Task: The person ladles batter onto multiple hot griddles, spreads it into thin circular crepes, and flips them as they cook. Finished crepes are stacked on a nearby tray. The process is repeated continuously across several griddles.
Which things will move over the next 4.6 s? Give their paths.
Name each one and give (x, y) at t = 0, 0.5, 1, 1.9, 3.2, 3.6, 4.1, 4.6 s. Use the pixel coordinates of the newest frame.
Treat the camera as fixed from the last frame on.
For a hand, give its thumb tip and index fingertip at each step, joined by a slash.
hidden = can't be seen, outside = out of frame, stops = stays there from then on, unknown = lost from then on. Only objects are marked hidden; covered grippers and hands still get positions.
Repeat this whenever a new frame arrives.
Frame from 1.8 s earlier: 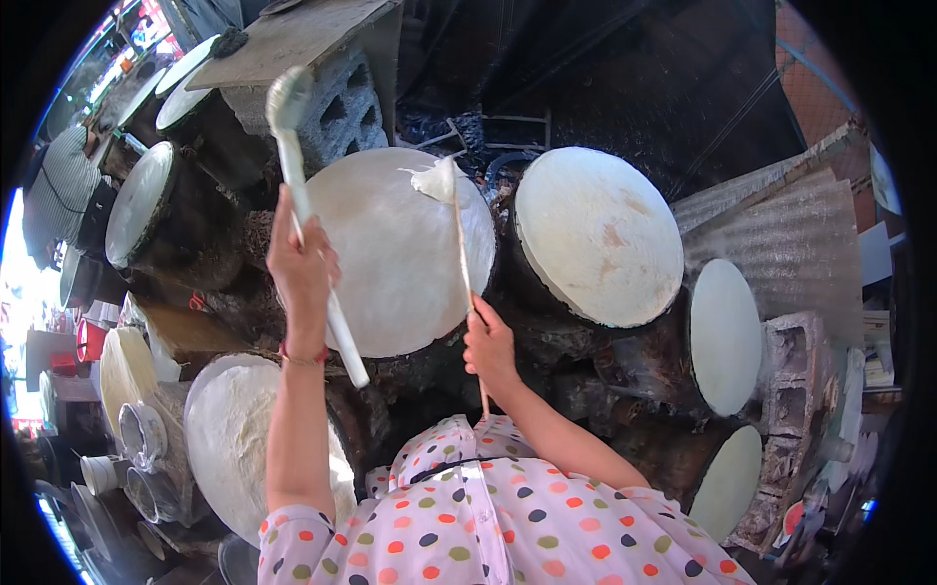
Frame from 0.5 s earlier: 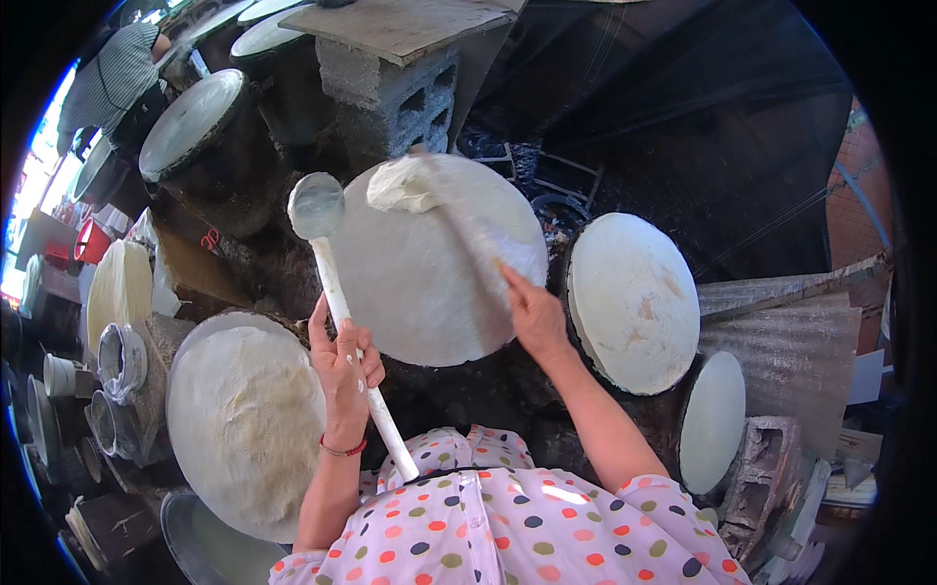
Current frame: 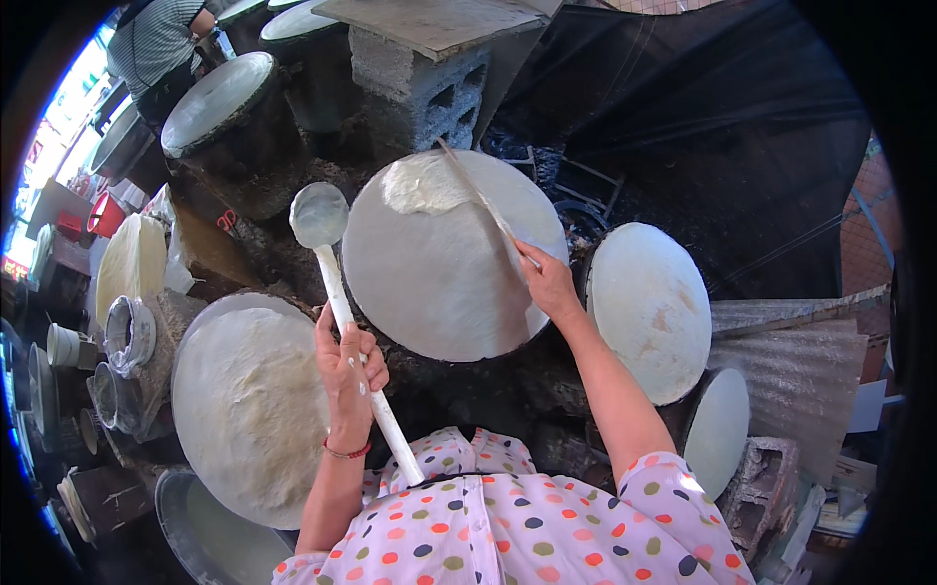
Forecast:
metal ladle with long white handle: (347, 325) (333, 348) (368, 403) (397, 425) (296, 489) (304, 492) (338, 478) (373, 463)
long flat wooden spreader: (501, 222) (449, 237) (445, 276) (518, 261) (458, 403) (482, 394) (524, 380) (528, 354)
left hand: (351, 324)/(338, 301) (356, 354)/(344, 330) (387, 399)/(379, 381) (414, 420)/(401, 400) (312, 497)/(310, 469) (321, 502)/(320, 471) (356, 485)/(354, 455) (393, 468)/(389, 438)
right hand: (517, 266)/(512, 246) (498, 275)/(487, 260) (521, 295)/(504, 282) (547, 296)/(532, 279) (456, 430)/(441, 426) (488, 429)/(478, 425) (528, 409)/(523, 418) (547, 405)/(546, 403)

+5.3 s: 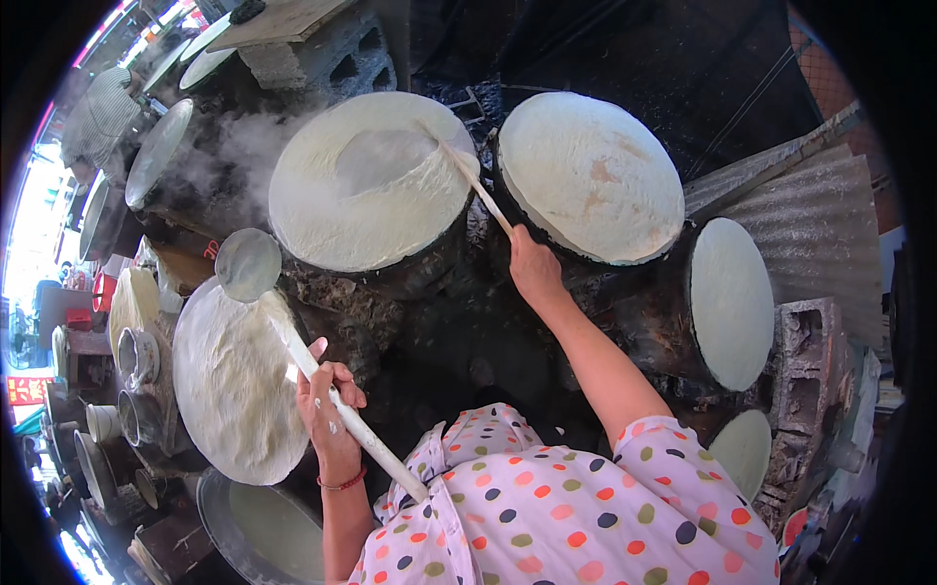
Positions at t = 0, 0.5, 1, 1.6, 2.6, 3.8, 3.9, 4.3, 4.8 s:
metal ladle with long white handle: (307, 366) (302, 361) (301, 357) (288, 375) (283, 389) (274, 403) (277, 401) (283, 400) (293, 303)
long flat wooden spreader: (489, 202) (478, 214) (431, 198) (440, 182) (397, 202) (426, 244) (403, 248) (458, 174) (455, 212)
left hand: (323, 365)/(321, 342) (317, 361)/(316, 340) (316, 359)/(318, 336) (301, 374)/(300, 350) (296, 389)/(295, 365) (284, 403)/(284, 378) (288, 401)/(289, 375) (295, 402)/(293, 376) (306, 292)/(303, 282)
right hand: (512, 238)/(517, 241) (483, 243)/(488, 226) (433, 218)/(437, 201) (443, 211)/(446, 194) (416, 217)/(411, 200) (434, 280)/(439, 257) (433, 305)/(432, 278) (472, 208)/(469, 185) (463, 231)/(458, 215)

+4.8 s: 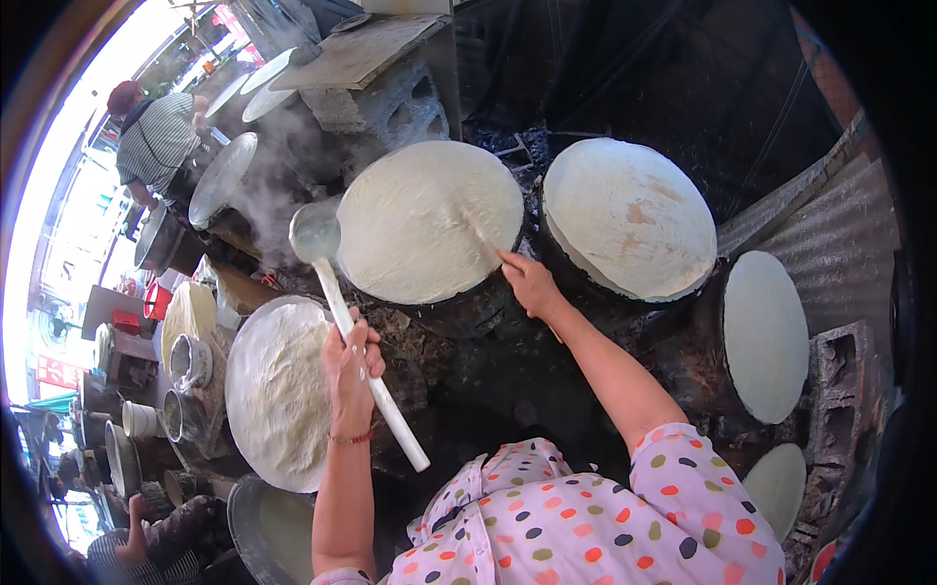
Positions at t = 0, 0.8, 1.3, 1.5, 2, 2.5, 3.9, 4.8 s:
metal ladle with long white handle: (348, 331) (361, 335) (284, 441) (271, 485) (255, 511) (276, 506) (255, 570) (266, 583)
long flat wooden spreader: (498, 256) (455, 256) (438, 307) (406, 355) (442, 241) (567, 219) (265, 465) (239, 377)
cooked crepe with brown spots: (630, 218) (630, 218) (630, 218) (630, 218) (630, 218) (624, 210) (269, 398) (276, 425)
left hand: (361, 322)/(359, 314) (346, 304)/(357, 274) (268, 422)/(272, 383) (240, 465)/(240, 431) (233, 496)/(233, 467) (250, 489)/(247, 460) (237, 562)/(229, 542) (249, 577)/(239, 559)
right hand: (504, 273)/(501, 259) (494, 320)/(492, 289) (446, 327)/(446, 303) (445, 395)/(440, 370) (483, 314)/(474, 310) (611, 254)/(617, 246) (290, 451)/(284, 450) (275, 379)/(277, 377)

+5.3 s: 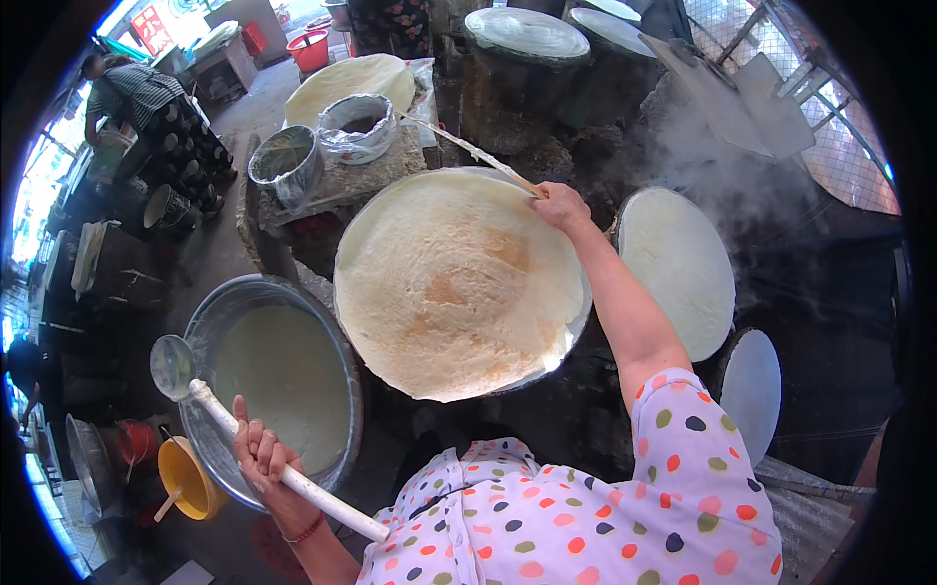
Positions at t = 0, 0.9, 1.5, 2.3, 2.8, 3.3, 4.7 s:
metal ladle with long white handle: (255, 446) (272, 469) (296, 470) (264, 468) (338, 456) (269, 471) (624, 429)
long flat wooden spreader: (498, 165) (325, 403) (349, 419) (310, 420) (353, 422) (305, 431) (647, 449)
left hand: (236, 426)/(239, 397) (253, 454)/(261, 444) (291, 462)/(285, 450) (255, 462)/(251, 443) (328, 447)/(325, 440) (253, 466)/(252, 447) (635, 398)/(629, 429)
right hand: (529, 203)/(533, 197) (384, 414)/(389, 419) (381, 429)/(378, 430) (352, 436)/(340, 424) (383, 419)/(374, 418) (342, 442)/(326, 430) (623, 493)/(643, 489)

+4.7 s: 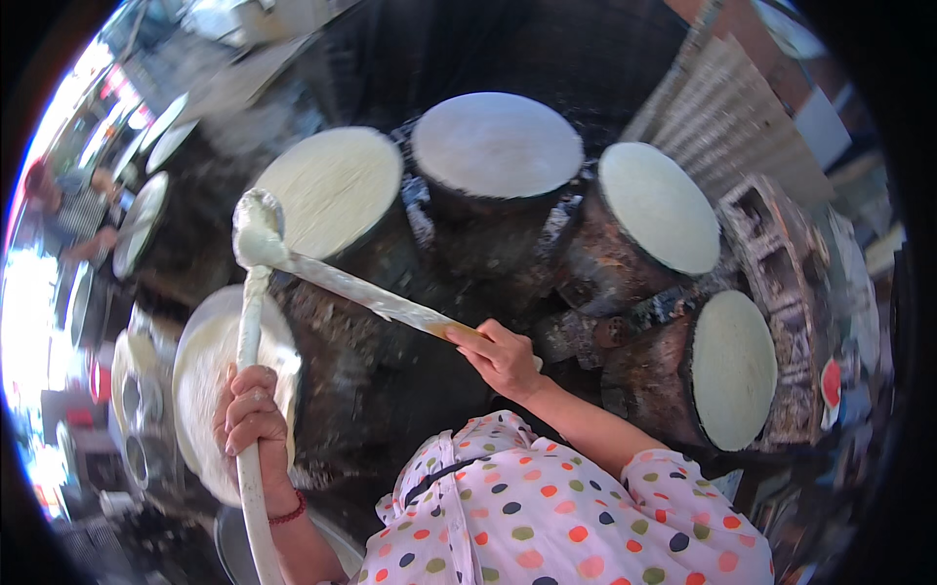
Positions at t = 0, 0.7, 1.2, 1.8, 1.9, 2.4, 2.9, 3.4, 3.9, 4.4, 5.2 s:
metal ladle with long white handle: (246, 388) (524, 168) (491, 106) (476, 125) (472, 125) (446, 127) (419, 133) (397, 145) (385, 156) (404, 192) (408, 214)
long flat wooden spreader: (410, 313) (586, 201) (583, 195) (515, 149) (507, 159) (499, 155) (506, 159) (512, 161) (531, 129) (506, 128) (517, 139)
left hand: (225, 370)/(232, 391) (536, 161)/(532, 148) (490, 112)/(494, 95) (477, 134)/(471, 117) (474, 133)/(467, 117) (448, 129)/(437, 121) (423, 130)/(418, 130) (412, 144)/(410, 144) (397, 153)/(399, 155) (418, 186)/(415, 185) (427, 211)/(419, 207)
right hand: (465, 350)/(452, 333) (583, 244)/(590, 225) (562, 225)/(574, 216) (514, 179)/(520, 170) (521, 188)/(526, 175) (522, 186)/(523, 175) (540, 186)/(538, 174) (548, 180)/(544, 171) (546, 159)/(540, 151) (536, 147)/(527, 147) (542, 153)/(529, 151)

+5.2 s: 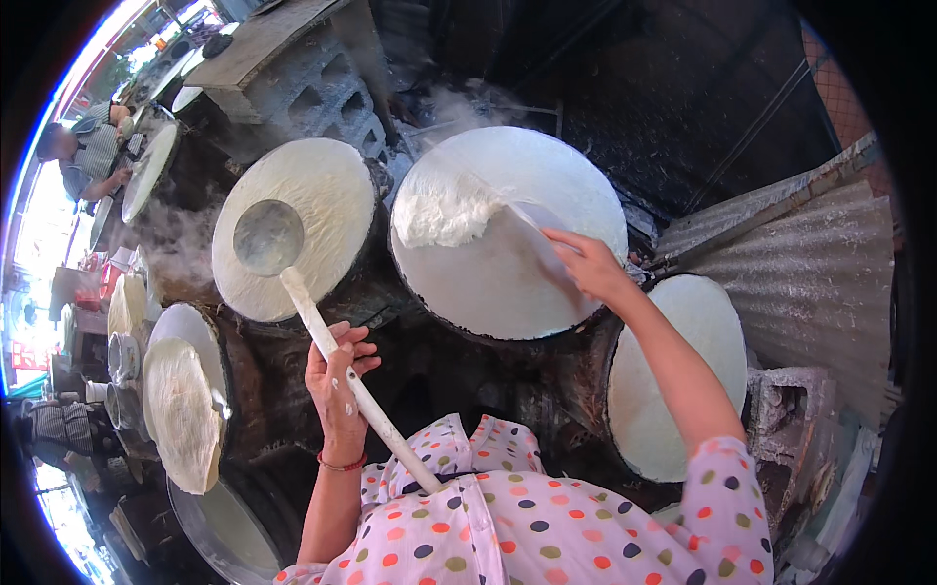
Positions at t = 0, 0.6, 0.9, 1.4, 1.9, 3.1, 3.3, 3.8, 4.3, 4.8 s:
metal ladle with long white handle: (324, 339) (316, 338) (268, 348) (222, 364) (234, 371) (278, 386) (280, 384) (284, 381) (308, 364) (292, 362)
long flat wooden spreader: (534, 227) (516, 313) (440, 279) (420, 324) (410, 338) (541, 360) (574, 332) (606, 265) (546, 288) (500, 278)
left hand: (344, 344)/(345, 325) (333, 347)/(337, 324) (280, 362)/(288, 339) (232, 376)/(240, 353) (242, 382)/(254, 358) (292, 394)/(300, 367) unknown
right hand: (558, 263)/(545, 248) (557, 373)/(555, 345) (434, 336)/(442, 315) (411, 346)/(407, 333) (407, 364)/(405, 369) (540, 401)/(541, 404) (568, 361)/(563, 370) (599, 298)/(604, 298) (548, 329)/(561, 307) (505, 309)/(515, 289)

